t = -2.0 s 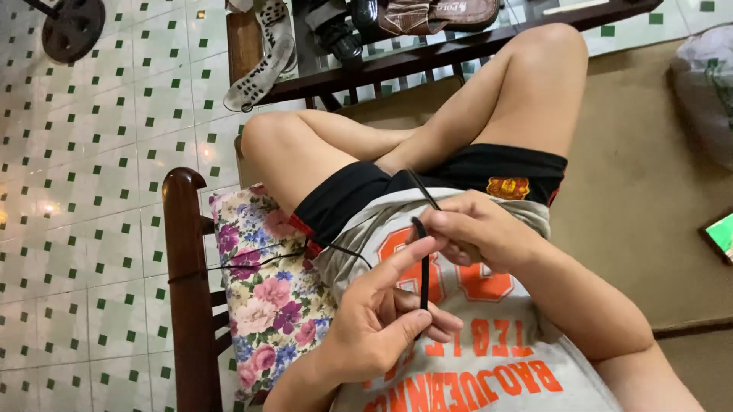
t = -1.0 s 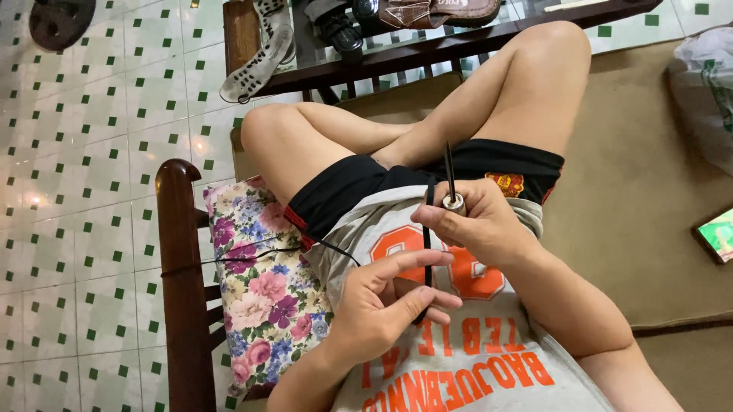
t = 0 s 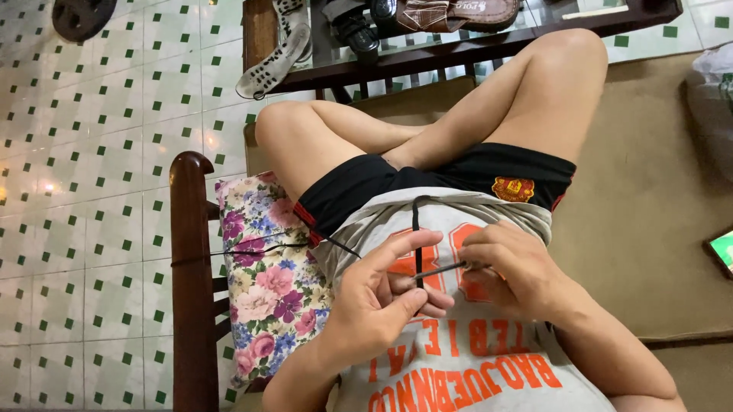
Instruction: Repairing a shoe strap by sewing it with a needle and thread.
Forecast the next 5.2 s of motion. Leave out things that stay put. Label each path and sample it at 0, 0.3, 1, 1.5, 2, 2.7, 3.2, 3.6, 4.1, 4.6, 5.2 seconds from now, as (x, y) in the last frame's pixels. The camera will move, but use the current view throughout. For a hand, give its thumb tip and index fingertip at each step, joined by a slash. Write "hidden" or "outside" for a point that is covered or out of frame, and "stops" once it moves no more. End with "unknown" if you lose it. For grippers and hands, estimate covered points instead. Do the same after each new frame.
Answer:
long thin black strap: (419, 270) (430, 269) (453, 267) (453, 272) (461, 280) (458, 285) (457, 280) (452, 283) (443, 274) (443, 272) (478, 269)
metal awl-like hand tool: (467, 264) (460, 265) (486, 260) (502, 244) (490, 258) (492, 240) (502, 252) (487, 247) (496, 249) (468, 254) (502, 256)
left hand: (426, 289)/(438, 237) (438, 288)/(452, 241) (461, 286)/(473, 235) (463, 289)/(472, 237) (467, 300)/(483, 245) (464, 301)/(481, 249) (467, 296)/(477, 241) (461, 298)/(473, 242) (450, 289)/(457, 233) (454, 288)/(458, 231) (492, 284)/(485, 228)
right hand: (466, 274)/(462, 257) (465, 268)/(459, 257) (496, 256)/(489, 250) (509, 240)/(510, 238) (501, 260)/(494, 252) (500, 240)/(502, 235) (511, 253)/(515, 243) (490, 253)/(493, 243) (507, 241)/(506, 241) (472, 252)/(473, 244) (511, 261)/(506, 249)

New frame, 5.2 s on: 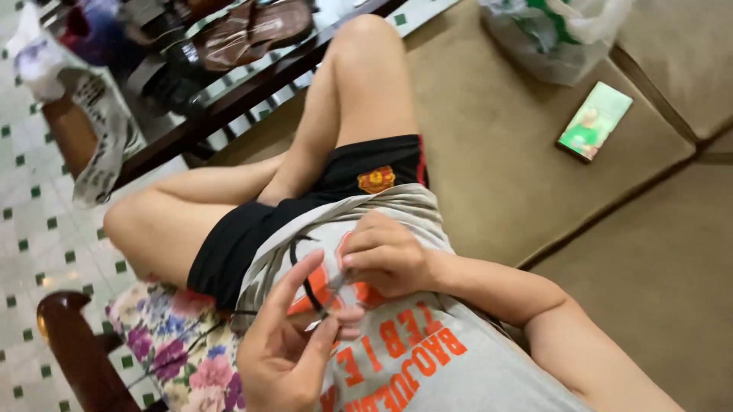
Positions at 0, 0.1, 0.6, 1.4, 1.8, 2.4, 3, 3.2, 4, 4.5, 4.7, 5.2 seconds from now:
long thin black strap: (317, 304) (324, 310) (321, 310) (332, 310) (350, 312) (317, 307) (296, 321) (280, 326) (319, 323) (338, 323) (330, 310) (321, 326)
metal awl-like hand tool: (345, 274) (350, 253) (376, 228) (386, 241) (383, 257) (375, 271) (332, 282) (338, 277) (347, 260) (359, 256) (376, 255) (367, 247)
left hand: (336, 312)/(311, 259) (338, 316)/(318, 265) (339, 318)/(313, 259) (350, 318)/(326, 262) (338, 326)/(323, 264) (332, 319)/(315, 265) (314, 330)/(296, 270) (295, 337)/(278, 274) (338, 334)/(321, 274) (354, 337)/(333, 271) (351, 327)/(327, 263) (341, 343)/(319, 277)
right hand: (355, 274)/(346, 265) (360, 251)/(348, 242) (376, 230)/(378, 216) (390, 237)/(389, 230) (392, 255)/(386, 246) (382, 261)/(380, 260) (347, 282)/(337, 272) (346, 271)/(339, 266) (356, 257)/(353, 250) (372, 252)/(362, 248) (372, 249)/(380, 247) (373, 245)/(370, 234)

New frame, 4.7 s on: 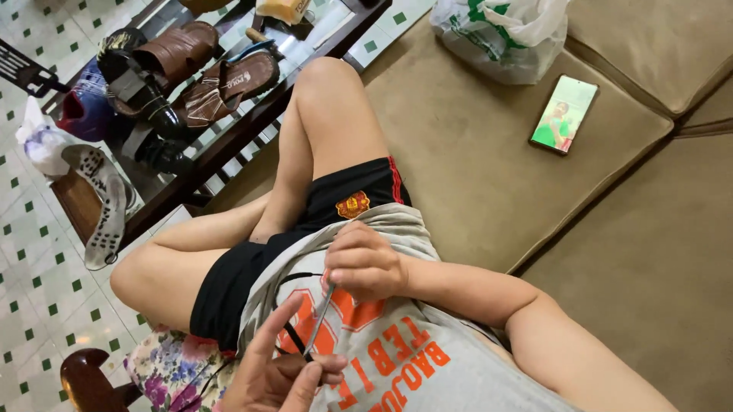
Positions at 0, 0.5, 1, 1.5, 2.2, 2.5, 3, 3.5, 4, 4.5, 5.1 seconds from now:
long thin black strap: (299, 343) (297, 360) (314, 363) (310, 350) (283, 357) (264, 371) (264, 373) (250, 359) (275, 345) (272, 345) (241, 368)
metal awl-like hand tool: (332, 286) (324, 279) (323, 283) (331, 305) (321, 274) (308, 269) (253, 271) (284, 271) (307, 307) (313, 284) (281, 308)
left hand: (319, 358)/(294, 299) (317, 374)/(292, 312) (329, 378)/(303, 312) (327, 362)/(305, 300) (321, 368)/(293, 306) (288, 375)/(276, 312) (260, 399)/(258, 332) (261, 366)/(238, 314) (287, 357)/(260, 302) (286, 358)/(249, 304) (256, 373)/(236, 322)
right hand: (330, 280)/(333, 278) (330, 276)/(324, 267) (332, 284)/(325, 278) (336, 303)/(333, 295) (342, 290)/(325, 266) (290, 291)/(258, 246) (231, 295)/(232, 293) (294, 286)/(269, 260) (315, 309)/(303, 300) (317, 283)/(306, 277) (292, 300)/(275, 298)

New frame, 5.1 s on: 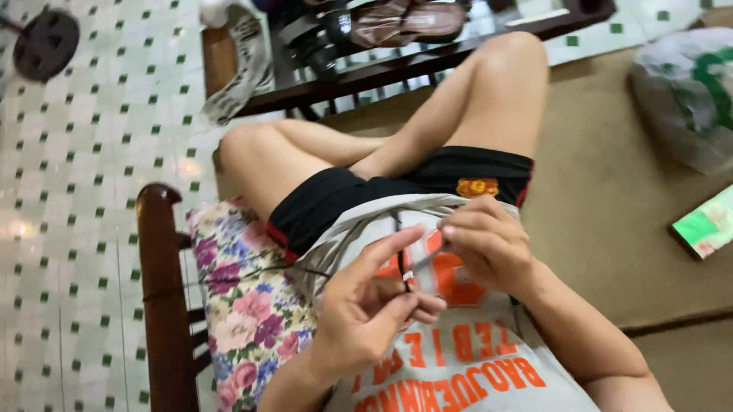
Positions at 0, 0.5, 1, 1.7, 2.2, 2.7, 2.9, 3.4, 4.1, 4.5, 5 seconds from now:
long thin black strap: (405, 277) (382, 300) (385, 289) (395, 307) (407, 300) (385, 292) (375, 278) (382, 291) (402, 300) (389, 274) (391, 279)
metal awl-like hand tool: (444, 245) (420, 252) (431, 261) (454, 237) (442, 210) (428, 213) (438, 241) (417, 254) (436, 229) (436, 216) (425, 220)
left hand: (418, 289)/(418, 233) (397, 313)/(397, 246) (402, 302)/(400, 234) (410, 328)/(419, 248) (416, 324)/(423, 253) (398, 309)/(399, 238) (387, 291)/(383, 223) (397, 304)/(393, 225) (411, 321)/(420, 240) (392, 280)/(405, 257) (394, 290)/(406, 260)
right hand: (458, 243)/(446, 233) (429, 254)/(419, 243) (448, 257)/(433, 249) (432, 248)/(417, 192) (415, 213)/(404, 216) (430, 227)/(424, 196) (440, 249)/(435, 237) (429, 246)/(418, 248) (414, 240)/(382, 210) (402, 222)/(392, 221) (391, 220)/(384, 221)

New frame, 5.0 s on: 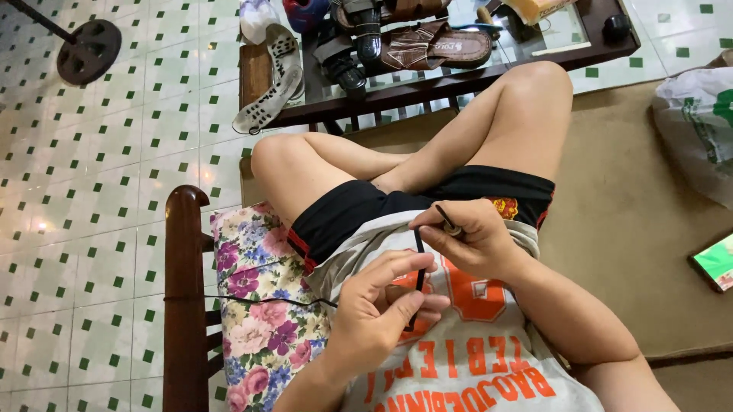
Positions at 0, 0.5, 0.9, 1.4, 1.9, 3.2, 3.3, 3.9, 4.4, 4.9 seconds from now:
long thin black strap: (419, 283) (421, 282) (420, 276) (412, 280) (420, 284) (435, 288) (432, 291) (424, 291) (449, 302) (425, 291)
metal awl-like hand tool: (454, 229) (448, 227) (462, 238) (464, 259) (455, 257) (496, 250) (503, 259) (517, 258) (477, 260) (475, 262)
left hand: (423, 293)/(436, 265) (426, 295)/(434, 254) (427, 292)/(423, 236) (418, 295)/(418, 239) (426, 296)/(430, 246) (446, 305)/(432, 244) (441, 311)/(430, 249) (430, 314)/(422, 245) (457, 314)/(461, 260) (432, 304)/(438, 249)
right hand: (422, 227)/(413, 228) (419, 224)/(413, 224) (473, 240)/(464, 236) (472, 264)/(461, 252) (470, 255)/(456, 251) (518, 260)/(497, 242) (520, 266)/(501, 253) (534, 260)/(520, 248) (492, 261)/(479, 251) (483, 258)/(479, 254)

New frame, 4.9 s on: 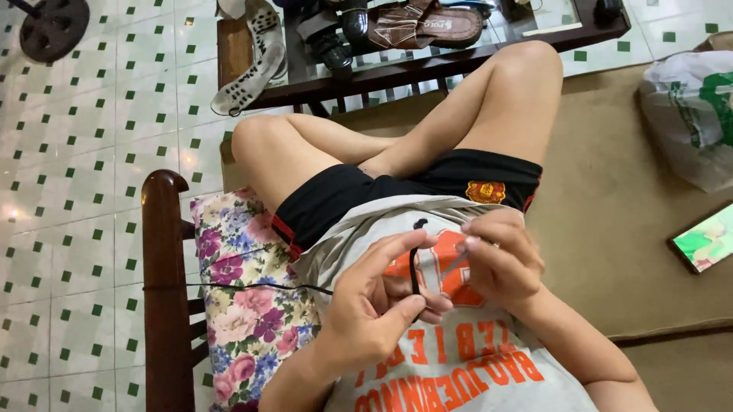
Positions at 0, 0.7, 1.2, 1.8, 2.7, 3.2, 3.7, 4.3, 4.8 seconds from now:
long thin black strap: (415, 282) (427, 281) (416, 287) (415, 290) (438, 314) (448, 306) (408, 289) (409, 277) (405, 286)
metal awl-like hand tool: (465, 252) (446, 262) (453, 248) (467, 248) (487, 250) (500, 210) (492, 206) (460, 261) (453, 254)
left hand: (421, 295)/(427, 239) (440, 299)/(445, 244) (429, 301)/(432, 239) (433, 309)/(430, 251) (434, 344)/(445, 271) (436, 337)/(446, 269) (415, 312)/(414, 245) (422, 291)/(431, 234) (419, 301)/(425, 238)
right hand: (472, 247)/(468, 244) (456, 269)/(447, 255) (459, 249)/(458, 244) (477, 254)/(466, 241) (465, 250)/(446, 226) (473, 203)/(459, 188) (502, 226)/(486, 182) (468, 260)/(460, 254) (462, 256)/(455, 249)

